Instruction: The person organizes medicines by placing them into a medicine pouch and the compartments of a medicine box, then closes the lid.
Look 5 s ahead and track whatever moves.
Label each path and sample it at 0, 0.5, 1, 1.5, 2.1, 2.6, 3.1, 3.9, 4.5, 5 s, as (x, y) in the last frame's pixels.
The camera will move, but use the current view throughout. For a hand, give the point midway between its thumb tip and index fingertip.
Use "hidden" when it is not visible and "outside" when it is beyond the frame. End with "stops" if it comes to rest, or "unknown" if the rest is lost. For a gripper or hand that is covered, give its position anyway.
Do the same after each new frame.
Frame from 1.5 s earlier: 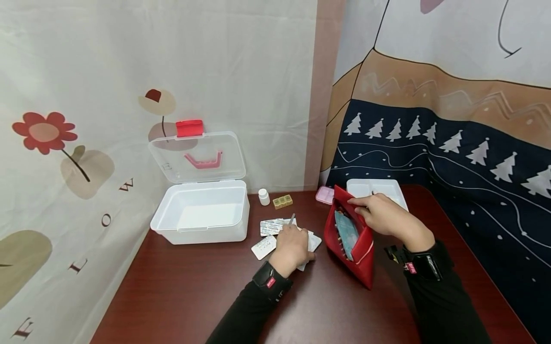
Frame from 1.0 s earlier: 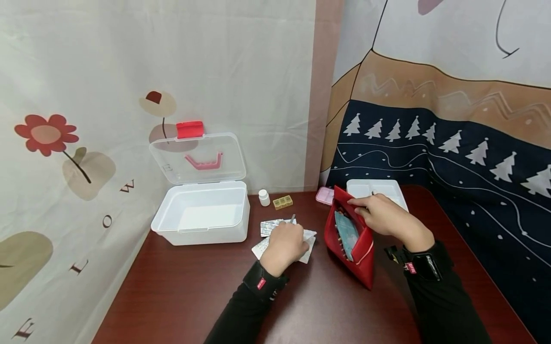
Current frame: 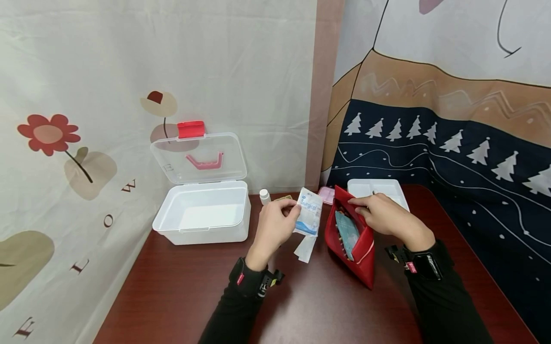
white and blue flat packet: (308, 212) (331, 226) (340, 227) (346, 231) stops
wrapped adhesive bandage: (303, 246) (303, 246) (303, 246) (303, 246) (303, 246) (303, 246) (303, 246) (303, 246) (312, 238) (309, 225)
left hand: (301, 207) (325, 219) (337, 222) (344, 228) (349, 229) (347, 235) (347, 232) (311, 237) (307, 247) (305, 231)

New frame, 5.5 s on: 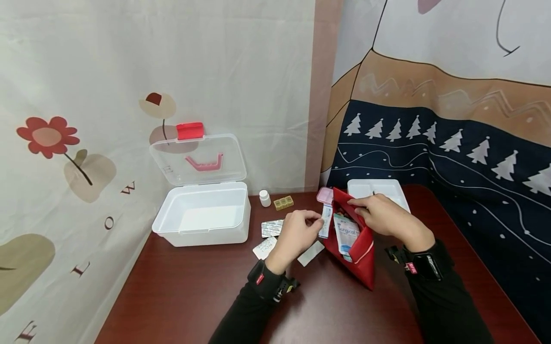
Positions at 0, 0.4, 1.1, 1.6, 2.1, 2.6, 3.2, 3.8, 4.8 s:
wrapped adhesive bandage: (325, 221) (345, 228) hidden hidden hidden hidden hidden hidden hidden
wrapped adhesive bandage: (311, 253) (311, 253) (311, 253) (311, 253) (311, 253) (315, 251) (313, 246) (309, 232) (338, 224)
left hand: (325, 221) (344, 227) (355, 240) (340, 231) (317, 242) (315, 259) (307, 254) (305, 234) (337, 225)

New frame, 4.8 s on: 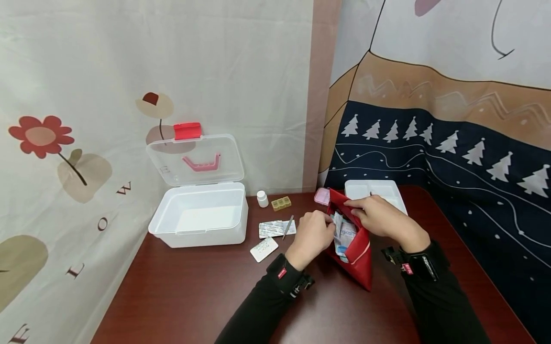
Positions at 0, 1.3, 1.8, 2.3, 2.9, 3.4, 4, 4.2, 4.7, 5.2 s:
small silver pill blister pack: (263, 249) (263, 249) (263, 249) (271, 245) (269, 246) (274, 240) (282, 228) (285, 225) (311, 224) (341, 231)
left hand: (336, 226) (316, 226) (278, 233) (267, 251) (263, 247) (268, 239) (277, 228) (282, 224) (309, 221) (342, 231)

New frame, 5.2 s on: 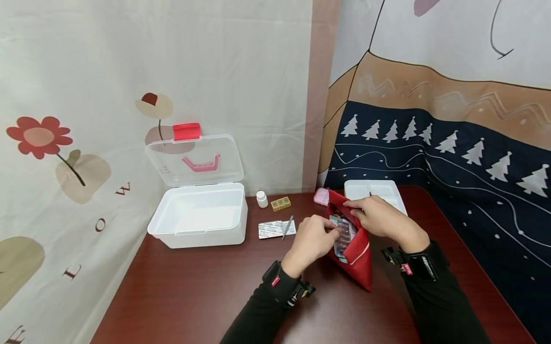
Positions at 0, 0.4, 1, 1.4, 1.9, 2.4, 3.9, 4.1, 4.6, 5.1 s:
blister pack of red pills: (271, 229) (271, 229) (271, 229) (276, 227) (276, 227) (273, 227) (312, 221) (321, 221) (339, 226) (342, 228)
left hand: (342, 231) (351, 242) (315, 226) (277, 226) (272, 235) (271, 225) (308, 217) (317, 216) (338, 219) (339, 219)

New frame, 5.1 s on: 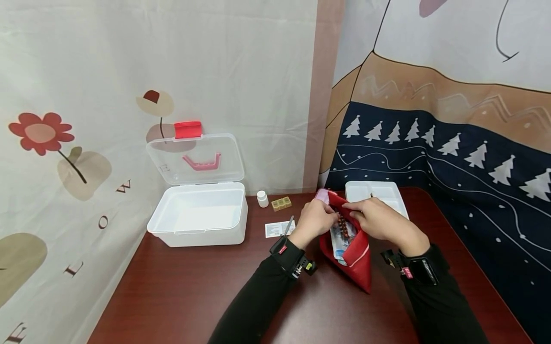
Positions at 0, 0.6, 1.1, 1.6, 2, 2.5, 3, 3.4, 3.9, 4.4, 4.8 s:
metal tweezers: (288, 226) (288, 226) (288, 226) (288, 226) (289, 224) (290, 223) (294, 225) (292, 224) (300, 216) (322, 216) (339, 230)
left hand: (340, 220) (341, 220) (312, 216) (284, 225) (288, 227) (289, 231) (287, 231) (291, 229) (301, 223) (325, 226) (342, 232)

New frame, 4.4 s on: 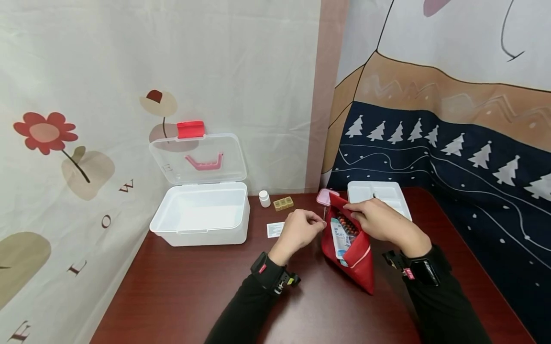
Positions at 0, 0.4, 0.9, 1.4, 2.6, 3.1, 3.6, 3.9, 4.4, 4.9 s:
metal tweezers: (325, 216) (342, 230) hidden hidden hidden hidden hidden hidden hidden hidden
white twin wipe sachet: (275, 229) (275, 229) (275, 229) (275, 229) (287, 228) (287, 229) (287, 223) (290, 217) (308, 216) (332, 227)
left hand: (327, 226) (345, 232) (352, 239) (336, 229) (284, 231) (282, 228) (284, 219) (286, 213) (302, 214) (326, 224)

